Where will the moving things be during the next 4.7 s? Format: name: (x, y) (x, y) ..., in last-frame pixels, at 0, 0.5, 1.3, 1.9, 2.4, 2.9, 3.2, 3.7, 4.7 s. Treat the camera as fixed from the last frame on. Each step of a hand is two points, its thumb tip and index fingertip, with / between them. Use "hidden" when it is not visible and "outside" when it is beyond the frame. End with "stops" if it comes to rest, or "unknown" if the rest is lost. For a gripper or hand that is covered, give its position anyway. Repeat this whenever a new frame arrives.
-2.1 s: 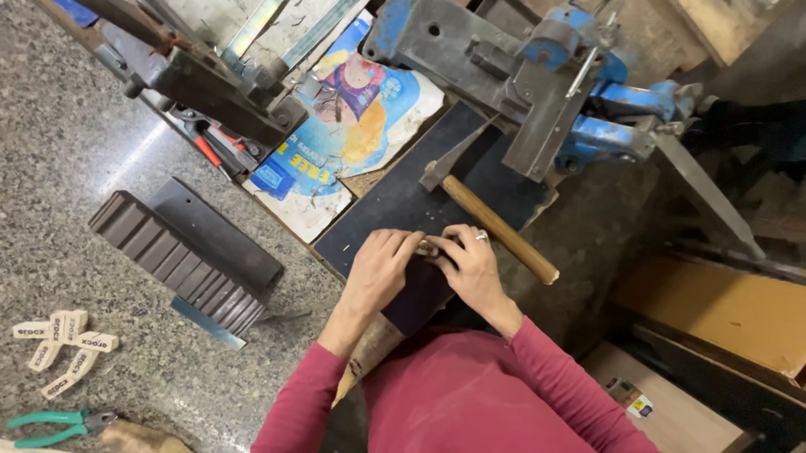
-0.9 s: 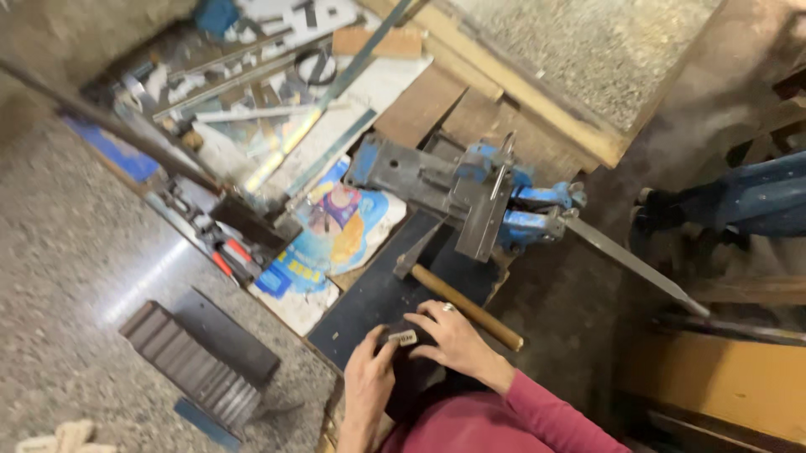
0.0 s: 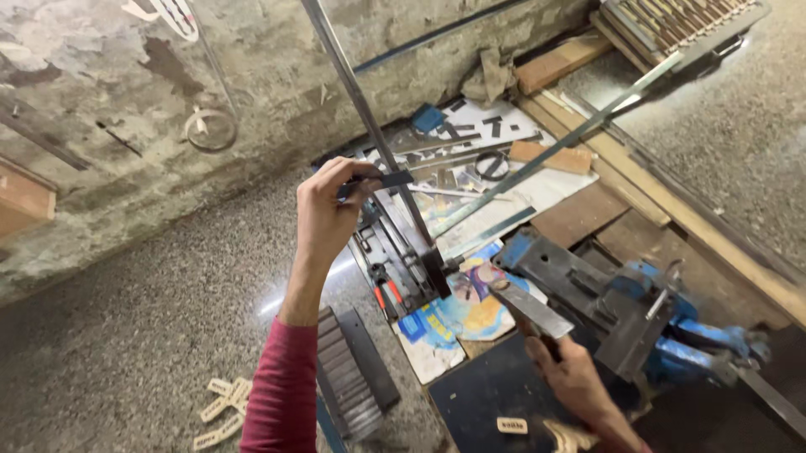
wooden-handled hammer: (534, 332) (476, 244) (448, 233) (508, 311) (563, 416) (571, 382) stops
small lettered wooden block: (511, 425) (511, 425) (511, 425) (511, 425) (511, 425) (478, 408) (477, 402) (486, 406) (558, 393)
bent blue steel strip: (382, 182) (366, 161) (358, 159) (357, 172) (456, 358) (470, 414) (470, 404) (479, 406) (551, 386)
left hand: (376, 184)/(372, 173) (358, 158)/(360, 147) (365, 160)/(362, 145) (356, 168)/(359, 160) (433, 351)/(439, 341) (463, 425)/(472, 411) (461, 408)/(466, 389) (471, 405)/(477, 385) (564, 410)/(535, 362)
right hand: (536, 344)/(537, 325) (457, 250)/(459, 220) (432, 242)/(431, 222) (506, 333)/(505, 299) (540, 404)/(534, 365) (499, 431)/(491, 394) (491, 410)/(485, 392) (497, 412)/(491, 392) (580, 425)/(577, 394)

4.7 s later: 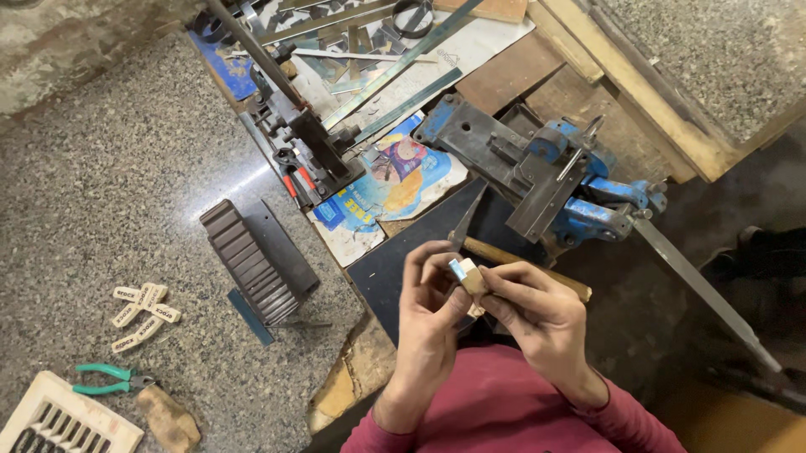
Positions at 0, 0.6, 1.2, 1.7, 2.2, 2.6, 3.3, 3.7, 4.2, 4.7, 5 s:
wooden-handled hammer: (506, 259) (506, 259) (506, 259) (506, 259) (506, 259) (518, 266) (419, 190) (367, 111) (351, 114) (390, 148) (475, 259)
small lettered wooden block: (471, 277) (483, 281) (482, 285) (475, 293) (437, 293) (423, 294) (404, 297) stops
bent blue steel strip: (457, 272) (472, 290) (473, 297) (461, 317) (425, 302) (413, 305) (198, 48) (210, 48) (207, 43) (200, 48) (269, 168)
left hand: (466, 292)/(444, 250) (481, 302)/(466, 255) (484, 306)/(470, 259) (461, 315)/(466, 271) (428, 309)/(421, 289) (416, 306)/(416, 298) (203, 41)/(193, 29) (200, 50)/(202, 32) (192, 53)/(197, 29) (207, 41)/(199, 29) (263, 148)/(265, 112)
right hand: (486, 304)/(482, 276) (495, 304)/(495, 278) (495, 314)/(494, 285) (476, 318)/(483, 287) (444, 315)/(442, 275) (504, 271)/(509, 247) (410, 202)/(406, 161) (350, 113)/(348, 77) (352, 134)/(344, 106) (389, 154)/(389, 122) (465, 254)/(466, 234)

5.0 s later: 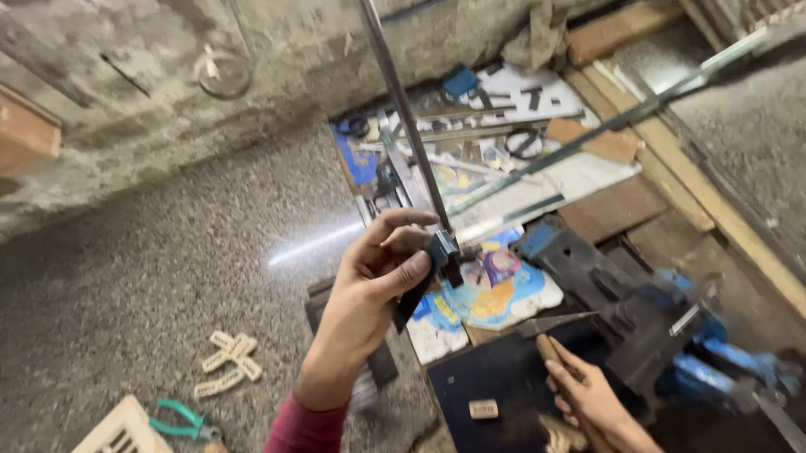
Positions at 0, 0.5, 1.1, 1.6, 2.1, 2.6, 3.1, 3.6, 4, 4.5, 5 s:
small lettered wooden block: (484, 409) (484, 409) (513, 439) (550, 432) (584, 438) (611, 445) outside (621, 449) (587, 430) (547, 401) (519, 380)
bent blue steel strip: (426, 274) (417, 379) (492, 429) outside outside outside outside outside (565, 450) (515, 406) (589, 324)
long steel lever of blue bender: (781, 422) (781, 422) (781, 422) (781, 422) (781, 422) (781, 422) (781, 422) (781, 422) (781, 422) (781, 422) outside
left hand: (427, 256)/(432, 221) (418, 367)/(420, 333) (493, 447)/(491, 406) outside/(541, 409) outside/(576, 418) outside/(611, 423) outside/(651, 440) outside/(646, 435) outside/(561, 383) (521, 412)/(509, 370) (584, 343)/(589, 303)
right hand: (548, 361)/(548, 337) (493, 408)/(487, 373) (523, 442)/(519, 412) outside/(567, 427) outside/(602, 431) outside/(636, 440) outside/(665, 448) outside/(658, 422) outside/(611, 406) (537, 415)/(517, 394) outside

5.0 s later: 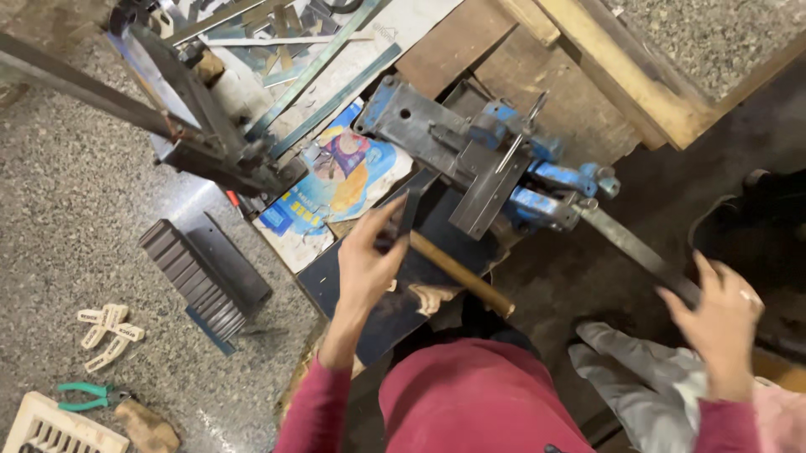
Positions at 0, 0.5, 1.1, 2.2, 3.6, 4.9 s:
small lettered wooden block: (390, 286) (390, 286) (390, 286) hidden (376, 292) (416, 292)
bent blue steel strip: (405, 220) (419, 144) (420, 145) (422, 149) (309, 342) (388, 334)
long steel lever of blue bender: (674, 279) (675, 284) (670, 288) (655, 286) (672, 266) (672, 266)
left hand: (405, 240)/(400, 199) (416, 157)/(427, 124) (415, 157)/(427, 131) (425, 150)/(423, 145) (293, 333)/(273, 299) (388, 354)/(385, 313)
right hand: (663, 287)/(693, 265) (737, 329)/(739, 321) (719, 324)/(736, 333) (704, 331)/(722, 319) (370, 314)/(361, 298) (415, 338)/(415, 321)

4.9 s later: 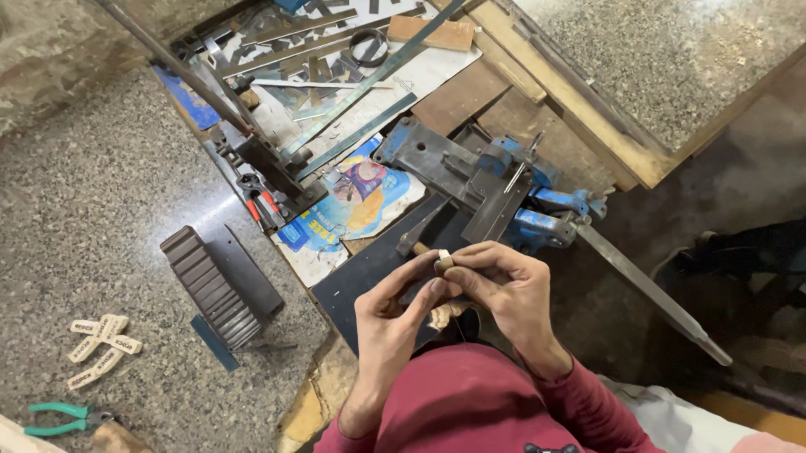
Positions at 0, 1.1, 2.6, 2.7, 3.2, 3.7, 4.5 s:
small lettered wooden block: (445, 263) (449, 274) (387, 296) (385, 296) (383, 297) (381, 299) hidden
bent blue steel strip: (436, 268) (444, 283) hidden hidden (377, 307) (370, 308) (437, 178)
left hand: (437, 284)/(433, 253) (445, 292)/(442, 262) (375, 305)/(378, 268) (373, 303)/(370, 268) (362, 317)/(368, 306) (361, 318)/(367, 307) (440, 179)/(443, 164)
right hand: (457, 276)/(457, 262) (458, 283)/(460, 270) (400, 296)/(391, 287) (401, 295)/(389, 287) (397, 293)/(385, 286) (399, 302)/(384, 282) (656, 317)/(674, 312)

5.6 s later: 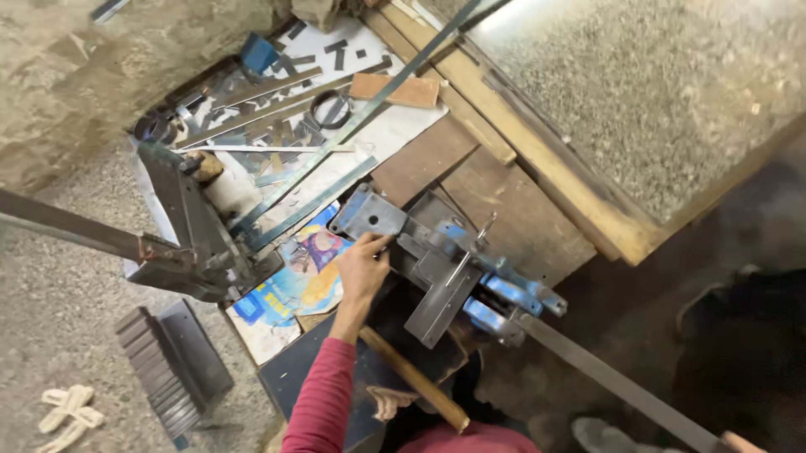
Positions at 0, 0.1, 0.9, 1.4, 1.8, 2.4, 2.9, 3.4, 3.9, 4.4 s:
small lettered wooden block: hidden hidden hidden hidden hidden (304, 450) (304, 450) (303, 420) outside outside
bent blue steel strip: (383, 248) (385, 247) (374, 248) (374, 250) (372, 259) (349, 440) (279, 407) (228, 429) (246, 440) outside
left hand: (386, 248)/(389, 236) (387, 247)/(391, 234) (373, 252)/(379, 238) (366, 254)/(378, 239) (367, 264)/(378, 254) (324, 432)/(342, 437) (280, 426)/(268, 396) outside/(222, 433) outside/(233, 450) outside
right hand: (671, 410)/(694, 401) (671, 417)/(693, 407) (673, 401)/(690, 386) (683, 425)/(701, 406) (668, 449)/(682, 425) outside/(368, 447) outside/(293, 431) (311, 429)/(316, 413) outside/(272, 451) outside

